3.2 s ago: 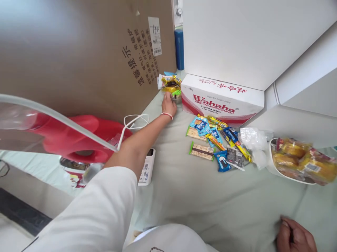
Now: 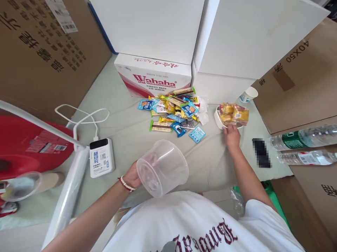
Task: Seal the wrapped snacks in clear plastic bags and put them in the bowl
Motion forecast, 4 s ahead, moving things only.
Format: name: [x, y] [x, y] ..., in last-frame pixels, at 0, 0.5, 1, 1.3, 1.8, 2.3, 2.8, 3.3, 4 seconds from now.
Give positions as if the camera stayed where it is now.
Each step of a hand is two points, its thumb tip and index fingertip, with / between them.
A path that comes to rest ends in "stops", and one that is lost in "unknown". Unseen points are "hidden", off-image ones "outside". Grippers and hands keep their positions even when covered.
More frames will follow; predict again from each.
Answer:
clear plastic bowl: [163, 168] [152, 175] [184, 163] [223, 130] [221, 113] [218, 114] stops
white bowl of wrapped yellow cakes: [231, 116] [251, 104] stops
clear plastic bag: [202, 106] [202, 106] [202, 106] [202, 106] [202, 106] [205, 113] [198, 134] [194, 149] [179, 159]
left hand: [154, 158]/[153, 163] [147, 168]/[144, 173] [173, 155]/[172, 159] [179, 159]/[184, 156] [122, 199]/[130, 191] [155, 175]/[158, 176] [173, 155]/[175, 153] [178, 148]/[177, 149] [168, 157]/[166, 160]
right hand: [225, 127]/[225, 127] [241, 114]/[243, 113] [213, 159]/[203, 149] [223, 140]/[224, 139] [214, 112]/[214, 108] [210, 119]/[210, 119] [194, 141]/[195, 139] [190, 151]/[190, 151] [185, 151]/[184, 145]

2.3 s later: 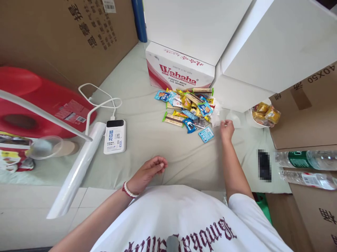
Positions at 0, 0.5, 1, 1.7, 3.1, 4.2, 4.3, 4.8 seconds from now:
clear plastic bag: [217, 116] [208, 134] [203, 148] [188, 153] [171, 149] [180, 148] [181, 149] [177, 156]
left hand: [165, 164]/[166, 165] [185, 148]/[184, 147] [190, 143]/[187, 144] [181, 149]/[177, 152] [165, 150]/[162, 151] [174, 146]/[172, 145] [178, 149]/[177, 150] [158, 148]/[156, 151]
right hand: [221, 123]/[221, 123] [205, 140]/[205, 138] [199, 149]/[199, 149] [196, 148]/[195, 141] [178, 147]/[179, 149] [183, 149]/[182, 152] [181, 149]/[180, 151] [197, 157]/[196, 160]

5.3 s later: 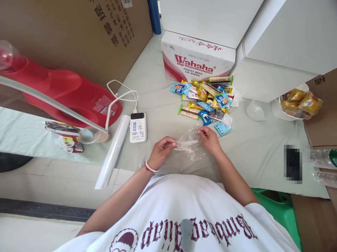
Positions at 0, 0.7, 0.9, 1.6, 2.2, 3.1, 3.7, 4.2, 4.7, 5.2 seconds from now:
clear plastic bag: [189, 143] [183, 142] [183, 144] [197, 151] [206, 147] [203, 144] [200, 143] [196, 145] [194, 144] [192, 139]
left hand: [176, 144]/[175, 144] [164, 143]/[161, 146] [162, 141]/[161, 139] [175, 130]/[174, 135] [196, 141]/[193, 142] [187, 131]/[184, 137] [187, 131]/[183, 137] [183, 135]/[180, 141] [185, 139]/[184, 141] [166, 130]/[166, 133]
right hand: [199, 131]/[198, 133] [193, 126]/[194, 129] [199, 125]/[201, 129] [216, 132]/[218, 134] [219, 131]/[219, 134] [218, 135]/[219, 138] [216, 136]/[217, 138] [210, 143]/[210, 138] [203, 127]/[203, 128] [223, 123]/[221, 128]

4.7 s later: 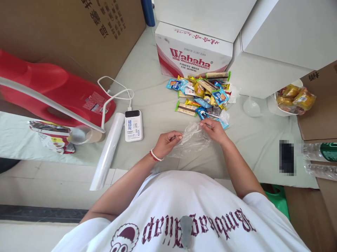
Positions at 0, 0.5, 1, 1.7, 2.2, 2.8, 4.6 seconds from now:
clear plastic bag: [192, 141] [190, 137] [196, 140] [191, 147] [194, 150] [194, 150] [187, 148]
light blue snack packet: [221, 97] [221, 97] [221, 97] [221, 97] [219, 98] [210, 71] hidden
left hand: [183, 137]/[182, 139] [163, 127]/[163, 130] [188, 134]/[187, 122] [178, 135]/[178, 124] [176, 147]/[178, 135] [176, 148]/[178, 136] [177, 146]/[177, 132]
right hand: [201, 124]/[201, 125] [221, 120]/[219, 124] [218, 122]/[219, 122] [214, 157]/[211, 150] [221, 101]/[215, 95] [209, 72]/[211, 71] unknown

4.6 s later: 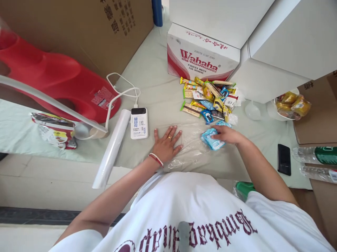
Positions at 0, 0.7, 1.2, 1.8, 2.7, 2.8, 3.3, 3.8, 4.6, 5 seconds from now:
clear plastic bag: [191, 148] [196, 150] [200, 146] [196, 147] [195, 134] [195, 133] [198, 134] [198, 139] [204, 138] [203, 140]
light blue snack packet: [224, 125] [224, 125] [224, 126] [203, 138] [194, 138] [193, 138] [198, 139] [192, 138] [197, 136] [199, 139]
left hand: [181, 146]/[181, 133] [176, 146]/[178, 131] [173, 149]/[186, 143] [173, 164]/[185, 152] [172, 131]/[169, 134] [171, 130]/[169, 130] [190, 139]/[196, 136] [180, 137]/[185, 134] [190, 137]/[192, 140] [193, 140]/[194, 137]

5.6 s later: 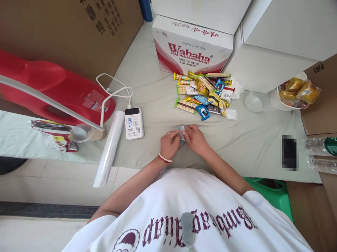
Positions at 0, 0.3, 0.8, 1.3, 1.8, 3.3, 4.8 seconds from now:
clear plastic bag: [183, 133] [195, 129] [236, 119] [256, 99] stops
clear plastic bag: [232, 114] [232, 114] [232, 114] [232, 114] [233, 115] [192, 135] [193, 123]
light blue snack packet: [183, 133] [195, 130] [236, 119] [256, 99] stops
light blue snack packet: [183, 133] [195, 129] [236, 119] [256, 99] stops
light blue snack packet: [183, 133] [195, 129] [236, 119] [256, 99] stops
left hand: [179, 135]/[184, 133] [184, 129]/[186, 134] [158, 146]/[158, 149] [150, 158]/[149, 158] [176, 146]/[177, 147] [188, 129]/[185, 122] [190, 130]/[190, 133]
right hand: [182, 133]/[182, 130] [179, 141]/[181, 131] [250, 117]/[245, 112] [248, 96]/[247, 94] [233, 121]/[231, 121] [194, 137]/[195, 140] [192, 143]/[194, 142]

